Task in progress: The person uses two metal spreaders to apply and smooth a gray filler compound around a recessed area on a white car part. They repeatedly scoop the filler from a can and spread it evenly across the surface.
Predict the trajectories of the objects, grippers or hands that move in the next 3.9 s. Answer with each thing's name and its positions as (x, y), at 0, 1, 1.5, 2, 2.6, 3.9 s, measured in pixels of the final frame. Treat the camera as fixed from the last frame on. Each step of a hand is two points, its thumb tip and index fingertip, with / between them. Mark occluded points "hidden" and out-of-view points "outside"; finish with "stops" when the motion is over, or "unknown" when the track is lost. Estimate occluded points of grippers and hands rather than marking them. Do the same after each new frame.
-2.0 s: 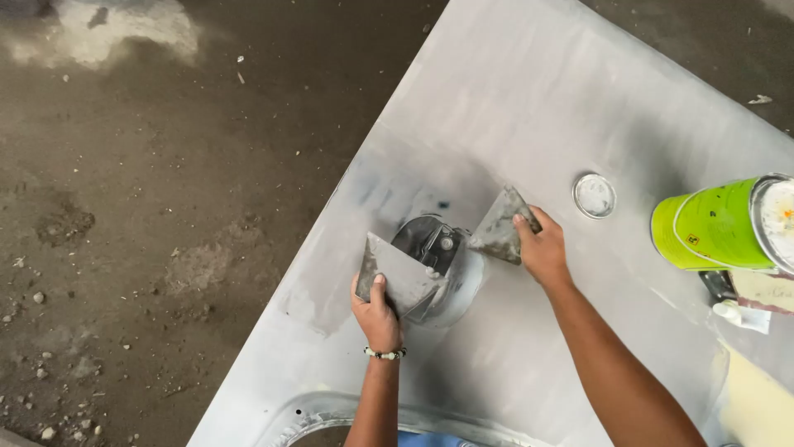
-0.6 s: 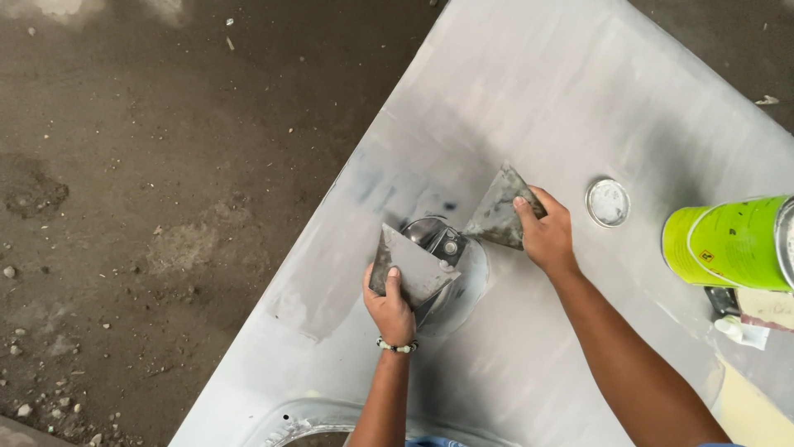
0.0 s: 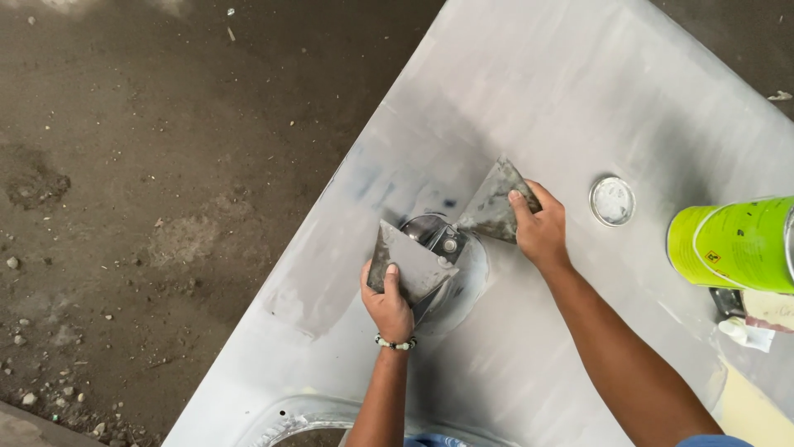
metal spreader with gray filler: (409, 264) (406, 257) (402, 265) (385, 283) (388, 268) (417, 261)
dark stained metal spreader: (496, 204) (478, 176) (456, 173) (461, 170) (478, 171) (506, 313)
left hand: (392, 267)/(386, 259) (386, 258)/(380, 248) (381, 266)/(375, 255) (366, 287)/(362, 277) (368, 272)/(363, 260) (385, 262)/(396, 248)
right hand: (512, 193)/(508, 187) (486, 164)/(484, 161) (459, 158)/(454, 148) (466, 154)/(465, 142) (486, 152)/(490, 136) (530, 329)/(520, 309)

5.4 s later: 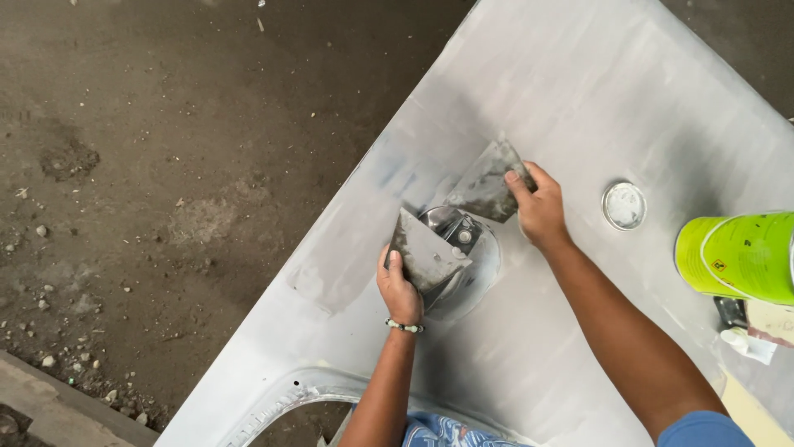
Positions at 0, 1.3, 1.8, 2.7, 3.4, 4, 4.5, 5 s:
metal spreader with gray filler: (426, 253) (408, 249) (403, 242) (396, 237) (404, 240) (422, 271) (410, 264) (408, 258)
dark stained metal spreader: (489, 184) (515, 277) (489, 276) (496, 269) (491, 261) (501, 274) (518, 214) (504, 205)
left hand: (393, 253)/(400, 239) (375, 244)/(387, 236) (371, 236)/(381, 228) (363, 231)/(376, 224) (371, 234)/(383, 225) (401, 249)/(411, 249) (384, 247)/(395, 244) (379, 242)/(392, 237)
right hand: (508, 176)/(504, 169) (537, 260)/(534, 249) (506, 263)/(510, 259) (490, 269)/(490, 259) (497, 263)/(493, 251) (499, 246)/(498, 239) (532, 214)/(536, 207) (515, 210)/(521, 202)

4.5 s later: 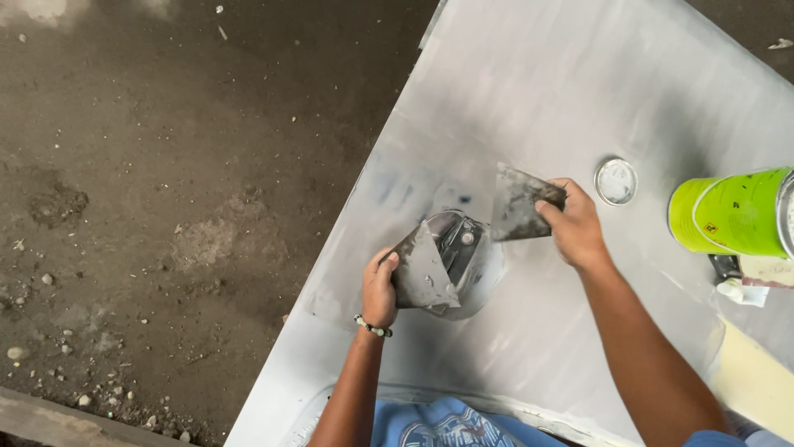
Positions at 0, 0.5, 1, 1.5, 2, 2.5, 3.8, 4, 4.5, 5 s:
metal spreader with gray filler: (422, 269) (419, 264) (422, 258) (421, 259) (419, 261) (411, 258) (439, 313) (413, 307) (397, 298) (413, 283)
dark stained metal spreader: (521, 205) (505, 197) (496, 197) (501, 196) (497, 198) (496, 211) (466, 271) (433, 266) (420, 258) (436, 244)
left hand: (394, 257)/(404, 251) (389, 254)/(400, 244) (393, 248)/(405, 240) (391, 250)/(402, 243) (389, 252)/(399, 244) (378, 250)/(390, 241) (408, 298)/(424, 294) (379, 295)/(393, 291) (362, 288)/(376, 284) (378, 271)/(393, 265)
right hand: (535, 204)/(538, 195) (518, 200)/(523, 191) (513, 203)/(522, 193) (518, 199)/(526, 189) (512, 201)/(519, 191) (515, 214)/(517, 200) (471, 298)/(466, 288) (466, 280)/(461, 261) (456, 251)/(465, 222) (458, 249)/(454, 219)

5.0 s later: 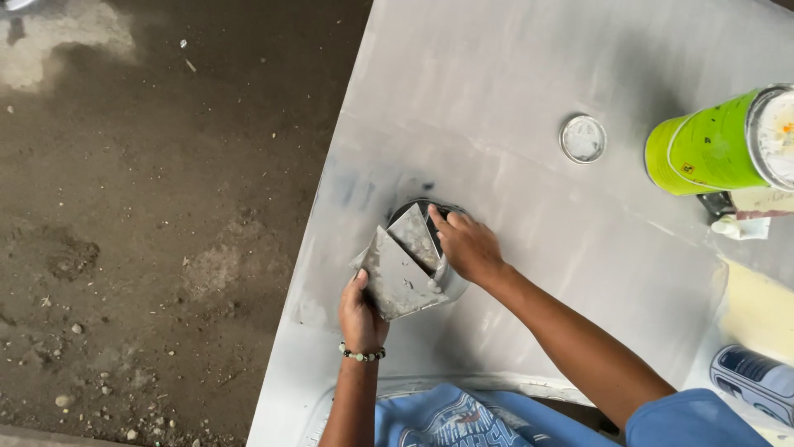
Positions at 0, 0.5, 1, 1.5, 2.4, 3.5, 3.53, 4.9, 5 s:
metal spreader with gray filler: (397, 278) (378, 294) (387, 287) (420, 295) (411, 287) (404, 280) (404, 280) (365, 309) (369, 317)
dark stained metal spreader: (414, 236) (389, 248) (399, 243) (472, 225) (483, 197) (456, 193) (453, 193) (449, 324) (460, 327)
left hand: (360, 273)/(375, 264) (338, 292)/(352, 283) (349, 286)/(363, 278) (385, 286)/(401, 278) (374, 283)/(390, 276) (368, 271)/(386, 266) (367, 271)/(385, 266) (331, 316)/(341, 305) (333, 326)/(344, 311)
right hand: (440, 236)/(431, 207) (453, 219)/(455, 208) (448, 229)/(453, 243) (494, 220)/(488, 220) (498, 191)/(501, 193) (476, 184)/(480, 179) (473, 184)/(478, 180) (465, 313)/(454, 300) (477, 322)/(466, 306)

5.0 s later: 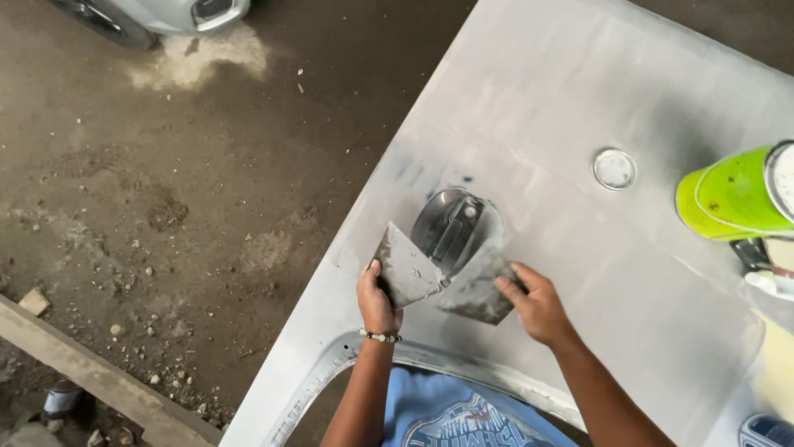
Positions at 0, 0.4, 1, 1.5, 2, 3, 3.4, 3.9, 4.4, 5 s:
metal spreader with gray filler: (404, 267) (423, 293) (515, 267) (723, 358) (783, 404) (768, 372) (768, 369) (758, 369) (754, 363) (749, 367)
dark stained metal spreader: (480, 288) (534, 284) (628, 352) (747, 424) outside outside outside outside outside outside
left hand: (374, 263)/(385, 257) (389, 284)/(405, 273) (485, 263)/(497, 265) (693, 378)/(716, 354) (759, 417)/(740, 421) (745, 375)/(759, 374) (745, 371)/(754, 367) (734, 373)/(741, 368) (730, 366)/(736, 362) (733, 373)/(737, 363)
right hand: (496, 284)/(490, 273) (558, 285)/(549, 273) (638, 367)/(632, 356) outside/(773, 424) outside outside outside outside outside outside

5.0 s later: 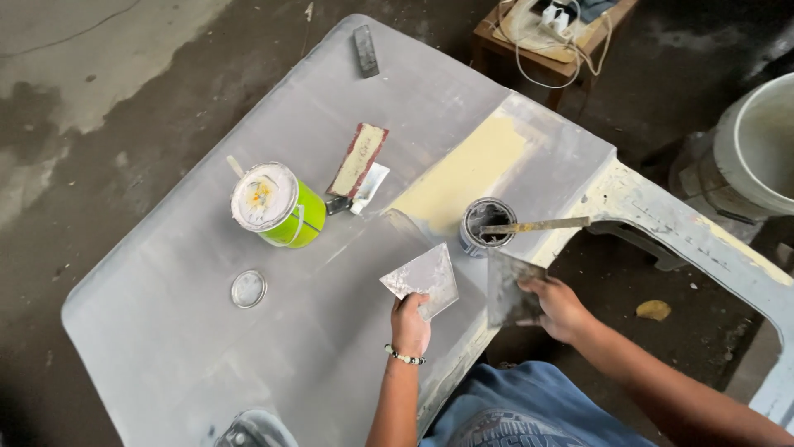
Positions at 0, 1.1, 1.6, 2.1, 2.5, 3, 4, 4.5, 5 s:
metal spreader with gray filler: (423, 279) (455, 276) (427, 285) (416, 286) (421, 287) (443, 286) (465, 257) (466, 263) (437, 280)
dark stained metal spreader: (511, 289) (497, 260) (501, 253) (489, 255) (495, 271) (499, 248) (512, 290) (496, 236) (523, 277)
left hand: (422, 298)/(420, 285) (453, 298)/(455, 296) (420, 305)/(421, 295) (412, 308)/(409, 299) (416, 310)/(415, 304) (430, 295)/(430, 288) (456, 254)/(458, 255) (467, 260)/(462, 278) (432, 281)/(435, 285)
right hand: (523, 280)/(519, 279) (510, 285)/(503, 256) (513, 245)/(508, 248) (500, 249)/(494, 259) (507, 265)/(498, 268) (507, 259)/(506, 254) (522, 280)/(508, 274) (515, 268)/(503, 236) (536, 264)/(530, 264)

